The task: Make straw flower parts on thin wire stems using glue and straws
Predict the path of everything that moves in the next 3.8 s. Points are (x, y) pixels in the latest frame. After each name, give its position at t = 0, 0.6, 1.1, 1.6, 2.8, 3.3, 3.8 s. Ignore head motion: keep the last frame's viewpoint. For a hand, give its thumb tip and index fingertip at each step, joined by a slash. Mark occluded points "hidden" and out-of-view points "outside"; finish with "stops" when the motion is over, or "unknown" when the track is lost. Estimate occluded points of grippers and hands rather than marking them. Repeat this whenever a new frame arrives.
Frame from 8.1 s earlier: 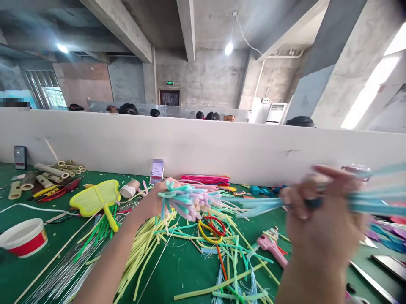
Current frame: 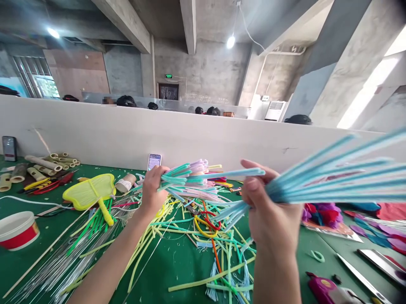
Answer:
bunch of light blue pipe cleaners: (279, 191) (318, 200) (293, 183) (222, 184) (264, 177) (286, 186) (218, 182)
bunch of mixed pastel pipe cleaners: (178, 177) (179, 174) (169, 178) (168, 178) (177, 180) (166, 164) hidden
left hand: (165, 179)/(171, 177) (163, 182)/(171, 177) (158, 173)/(162, 173) (158, 172)/(162, 171) (163, 188)/(173, 179) (167, 173)/(165, 169) unknown
right hand: (241, 175)/(243, 168) (335, 173)/(307, 174) (273, 166)/(272, 170) (198, 189)/(196, 187) (250, 160)/(234, 170) (264, 166)/(258, 184) (193, 181)/(192, 188)

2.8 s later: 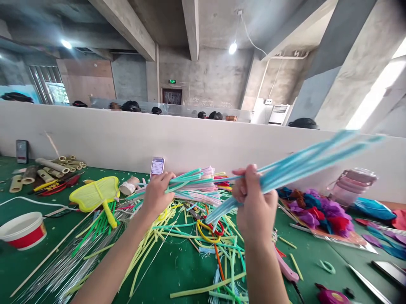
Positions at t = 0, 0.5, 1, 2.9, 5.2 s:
bunch of light blue pipe cleaners: (265, 182) (288, 191) (219, 186) (307, 192) (231, 186)
bunch of mixed pastel pipe cleaners: (179, 183) (169, 167) hidden (191, 158) (194, 169)
left hand: (166, 191)/(176, 183) (169, 176)/(168, 173) unknown
right hand: (251, 165)/(236, 175) (266, 171)/(260, 188) (195, 184)/(194, 192) (283, 168)/(272, 179) (202, 185)/(203, 179)

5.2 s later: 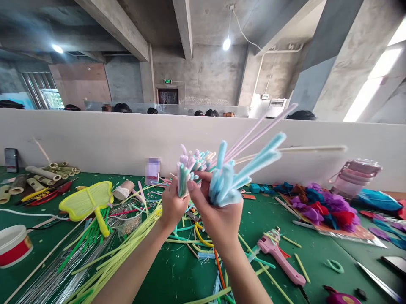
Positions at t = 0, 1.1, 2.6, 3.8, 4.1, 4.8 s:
bunch of light blue pipe cleaners: (225, 187) (231, 181) (310, 197) (228, 188) (226, 186) (239, 186)
bunch of mixed pastel pipe cleaners: (187, 169) (195, 172) (167, 166) (185, 180) (185, 185) (189, 183)
left hand: (190, 185)/(188, 183) (194, 190)/(191, 189) (171, 177)/(168, 175) (183, 188)/(183, 188) (181, 188)/(182, 190) (180, 186)/(183, 185)
right hand: (192, 188)/(193, 180) (205, 174)/(211, 197) (347, 164)/(321, 172) (196, 187)/(194, 181) (198, 187)/(198, 195) (206, 180)/(207, 178)

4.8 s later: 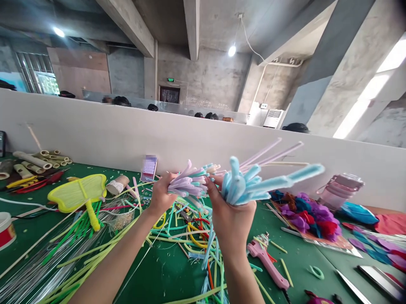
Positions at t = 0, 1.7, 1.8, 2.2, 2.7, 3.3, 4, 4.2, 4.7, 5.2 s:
bunch of light blue pipe cleaners: (239, 189) hidden (303, 209) (245, 188) (226, 191) (224, 186) (242, 188) (229, 186) (277, 189) (324, 211)
bunch of mixed pastel pipe cleaners: (187, 182) (151, 161) (153, 160) (170, 170) (186, 185) (187, 184) (184, 188) (183, 189) (183, 194) (170, 182)
left hand: (177, 185)/(181, 184) (161, 172)/(158, 174) (165, 174)/(160, 177) (178, 185)/(174, 190) (185, 203)/(194, 210) (200, 200)/(198, 188) (193, 204)/(186, 202) (196, 206)/(188, 205) (188, 213)/(184, 205) (176, 197)/(173, 197)

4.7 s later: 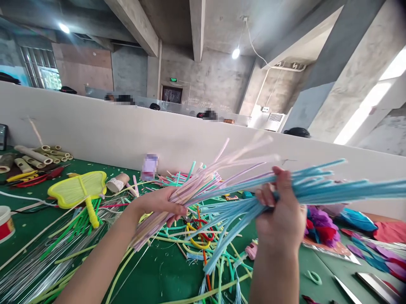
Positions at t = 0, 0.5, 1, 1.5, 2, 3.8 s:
bunch of light blue pipe cleaners: (279, 193) (325, 216) (298, 205) (214, 193) (220, 189) (226, 190)
bunch of mixed pastel pipe cleaners: (184, 194) (171, 182) (169, 180) (180, 183) (180, 180) (193, 183)
left hand: (189, 213)/(185, 205) (178, 197)/(174, 196) (179, 180)/(178, 188) (191, 185)/(191, 191) (184, 178)/(190, 192) (194, 190)/(202, 188)
right hand: (283, 169)/(275, 171) (375, 192)/(361, 192) (307, 171)/(299, 178) (192, 183)/(188, 175) (201, 175)/(198, 172) (211, 175)/(209, 173)

